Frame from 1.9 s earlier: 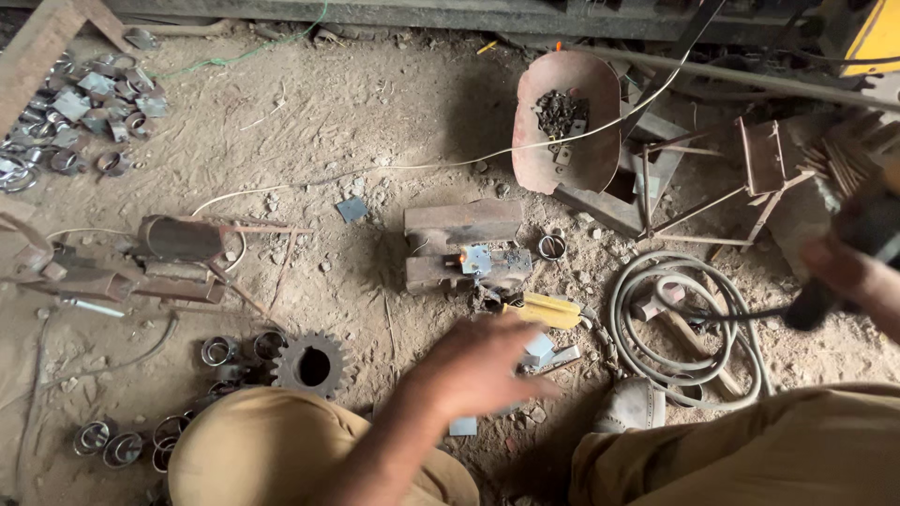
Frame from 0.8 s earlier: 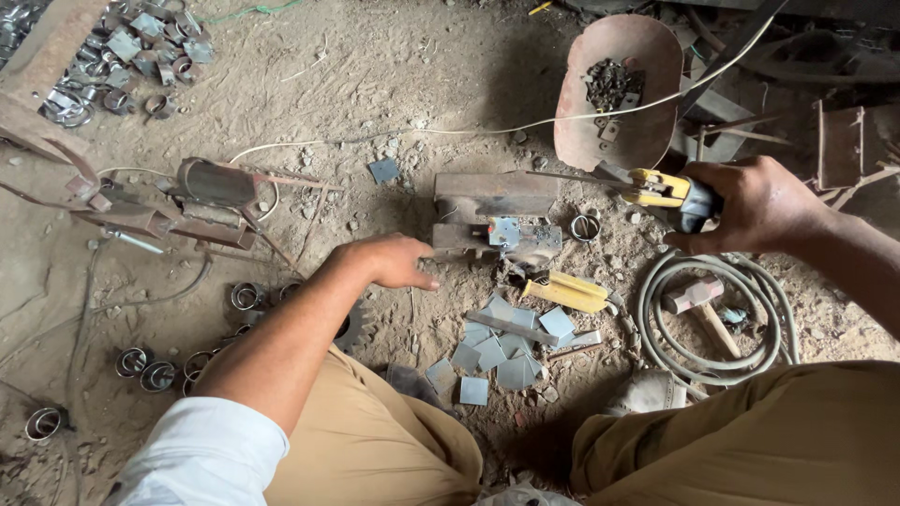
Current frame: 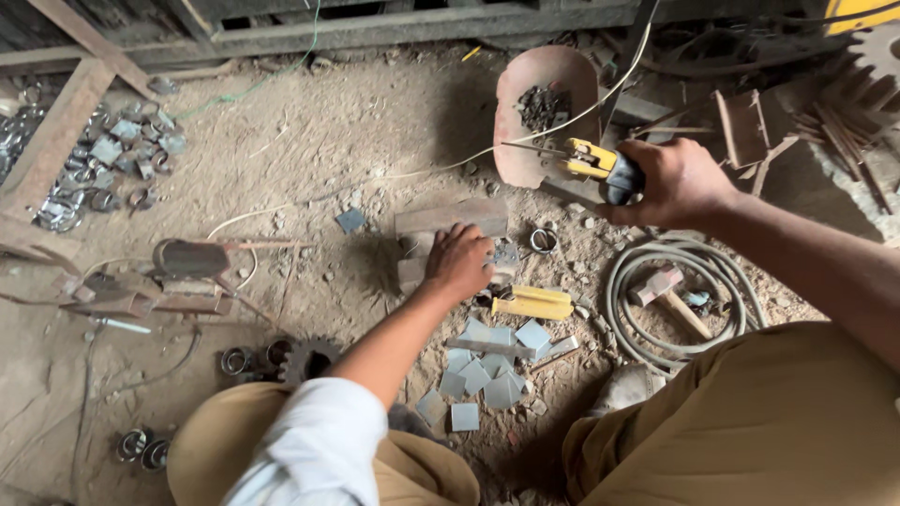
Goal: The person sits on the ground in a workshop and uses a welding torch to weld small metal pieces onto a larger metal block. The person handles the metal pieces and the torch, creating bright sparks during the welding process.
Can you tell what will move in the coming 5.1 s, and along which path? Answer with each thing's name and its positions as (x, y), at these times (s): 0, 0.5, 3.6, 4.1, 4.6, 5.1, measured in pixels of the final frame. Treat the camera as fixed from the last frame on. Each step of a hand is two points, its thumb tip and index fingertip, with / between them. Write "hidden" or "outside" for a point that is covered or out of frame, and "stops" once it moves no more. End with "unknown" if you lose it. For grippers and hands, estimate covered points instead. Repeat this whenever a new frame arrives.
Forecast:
yellow and black welding electrode holder: (605, 169) (605, 165) hidden (664, 170) (655, 155) (667, 149)
metal ring with cross pin: hidden hidden hidden hidden (184, 378) (428, 172)
left hand: (491, 271)/(487, 258) (485, 249)/(486, 253) (231, 492)/(225, 498) unknown

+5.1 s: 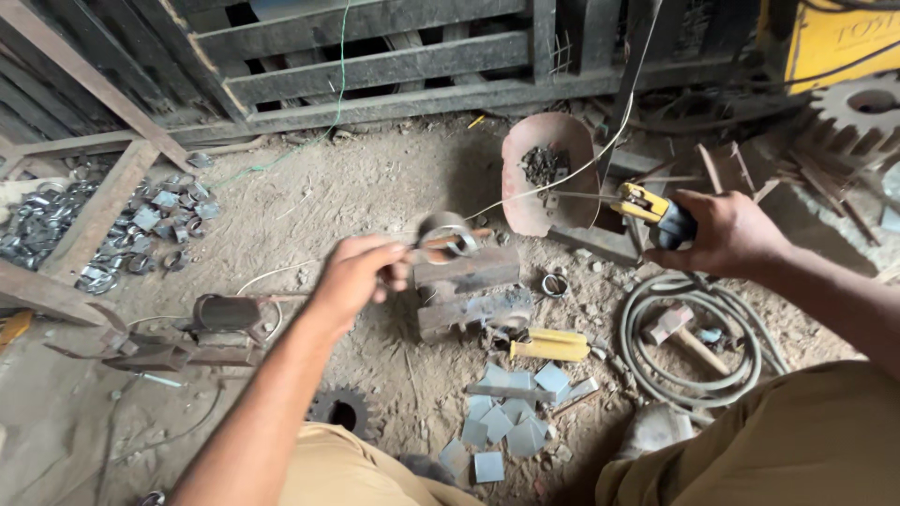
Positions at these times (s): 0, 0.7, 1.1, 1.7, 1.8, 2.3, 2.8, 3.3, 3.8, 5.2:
yellow and black welding electrode holder: (657, 212) (660, 220) (662, 225) (663, 222) (667, 222) (671, 225) (673, 225) (671, 228) (670, 226) (663, 235)
metal ring with cross pin: (446, 238) (505, 295) (482, 299) (504, 207) (505, 197) (529, 210) (542, 234) (554, 238) (539, 257) (504, 331)
left hand: (394, 253)/(404, 264) (478, 298)/(483, 313) (466, 312)/(466, 324) (469, 237)/(477, 252) (470, 225)/(479, 240) (477, 227)/(496, 248) (486, 240)/(505, 249) (493, 247)/(517, 250) (496, 238)/(511, 229) (479, 334)/(479, 328)
right hand: (647, 259)/(674, 218) (654, 265)/(680, 234) (656, 270)/(678, 235) (659, 263)/(682, 230) (661, 263)/(683, 228) (662, 265)/(690, 239) (663, 268)/(689, 240) (664, 267)/(690, 240) (664, 268)/(692, 241) (661, 279)/(679, 242)

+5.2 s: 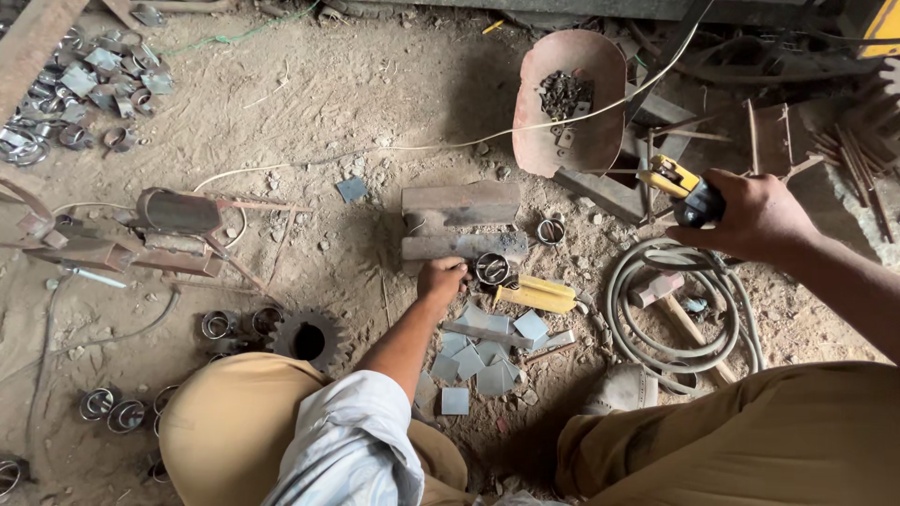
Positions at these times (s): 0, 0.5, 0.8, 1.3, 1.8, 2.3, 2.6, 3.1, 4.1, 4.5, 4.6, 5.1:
yellow and black welding electrode holder: (685, 188) (685, 193) (689, 193) (679, 200) (678, 200) (678, 201) stops
metal ring with cross pin: (491, 268) (478, 255) (478, 255) (474, 248) (476, 249) (478, 254) (482, 254) (481, 254) (480, 252) (471, 252) (464, 251) (458, 249)
left hand: (464, 269)/(465, 262) (454, 260)/(454, 256) (454, 259)/(448, 254) (458, 269)/(451, 270) (454, 271)/(454, 269) (457, 272)/(452, 272) (462, 274)/(454, 272) (463, 273)/(453, 270) (459, 272)/(448, 271) (449, 269)/(439, 271) (445, 267)/(435, 268) (440, 271)/(431, 271)
right hand: (671, 236)/(700, 198) (672, 238)/(696, 193) (675, 238)/(703, 202) (666, 243)/(695, 211) (662, 243)/(693, 213) (665, 243)/(693, 215) (663, 245)/(691, 212) (664, 247)/(694, 217) stops

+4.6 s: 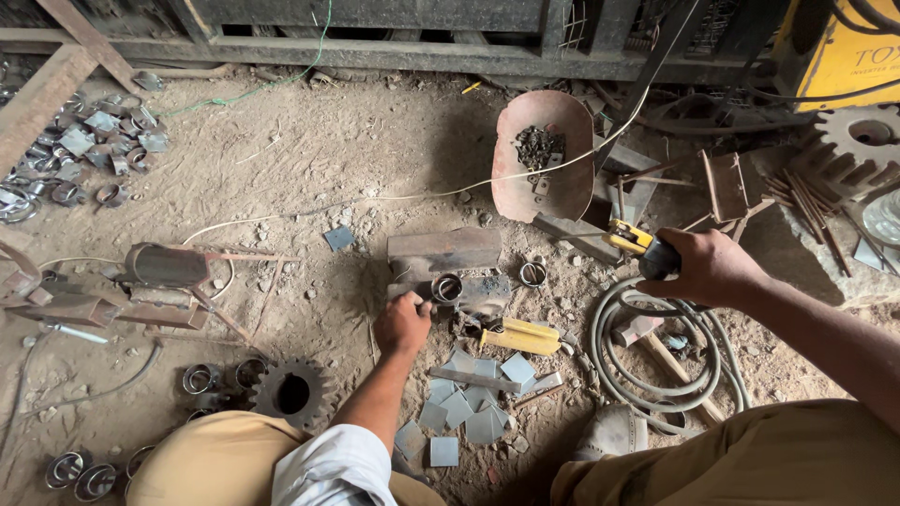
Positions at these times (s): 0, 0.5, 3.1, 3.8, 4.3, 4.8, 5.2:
yellow and black welding electrode holder: (645, 247) (647, 243) (616, 286) (738, 299) (733, 291) (714, 294) (722, 293)
metal ring with cross pin: (446, 290) (441, 287) hidden (476, 273) stops
right hand: (642, 288)/(663, 255) (642, 284)/(662, 253) (621, 344)/(636, 305) (677, 341)/(706, 317) (665, 336)/(692, 316) (650, 332)/(676, 307) (656, 333)/(684, 304)

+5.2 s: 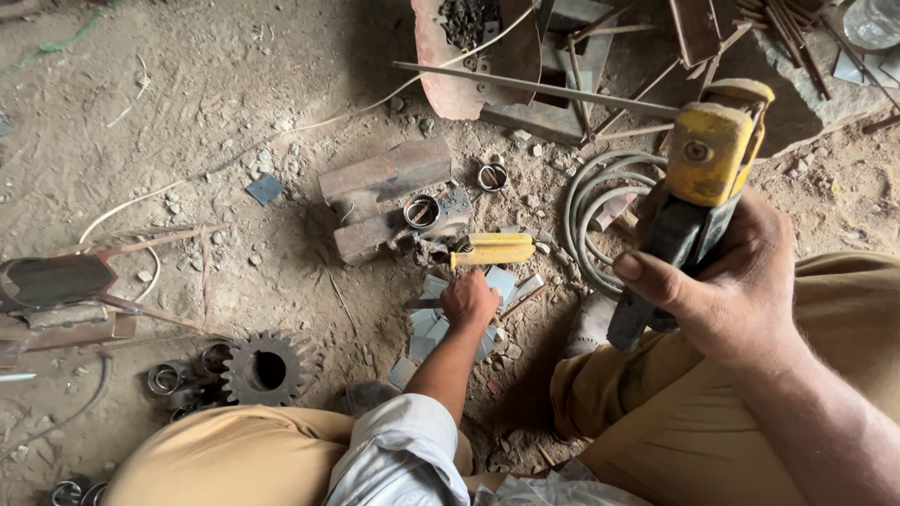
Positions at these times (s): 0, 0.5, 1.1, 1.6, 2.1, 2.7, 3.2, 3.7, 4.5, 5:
yellow and black welding electrode holder: (696, 201) (694, 202) (695, 204) (680, 209) (693, 221) (620, 258) (611, 254) (605, 258) (629, 258) (622, 261)
small square metal plate: (501, 282) (501, 282) (501, 282) (457, 248) (413, 213) (420, 213) (420, 211) (415, 205) (419, 217) (414, 211)
left hand: (494, 292)/(480, 294) (491, 301)/(476, 287) (498, 298)/(479, 286) (484, 292)/(482, 285) (406, 212)/(402, 214) (414, 217)/(399, 205) (430, 229)/(412, 198) (417, 227)/(407, 180) (425, 237)/(418, 195) (423, 231)/(405, 189)
right hand: (625, 265)/(652, 219) (624, 265)/(650, 225) (628, 268)/(652, 212) (616, 268)/(641, 223) (615, 274)/(642, 239) (566, 290)/(589, 254) (555, 290)/(588, 255) (554, 287)/(576, 232) (574, 298)/(599, 274) (568, 292)/(590, 272)

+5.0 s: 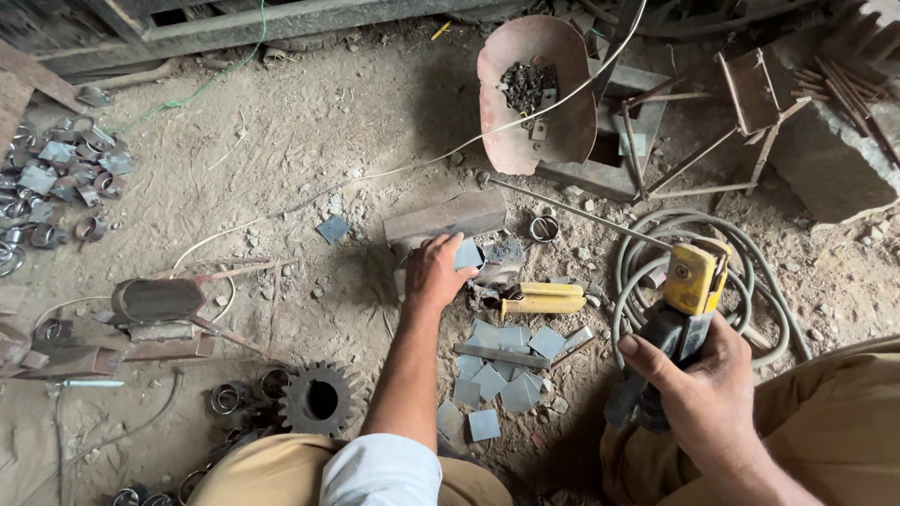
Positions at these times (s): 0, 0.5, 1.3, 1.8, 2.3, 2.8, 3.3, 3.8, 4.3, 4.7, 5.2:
yellow and black welding electrode holder: (683, 315) (675, 312) (693, 352) (673, 350) stops
right hand: (628, 344)/(650, 324) (623, 343)/(643, 318) (645, 381)/(667, 361) (625, 379)/(643, 352) (625, 375)/(644, 348) (629, 375)/(647, 350) stops

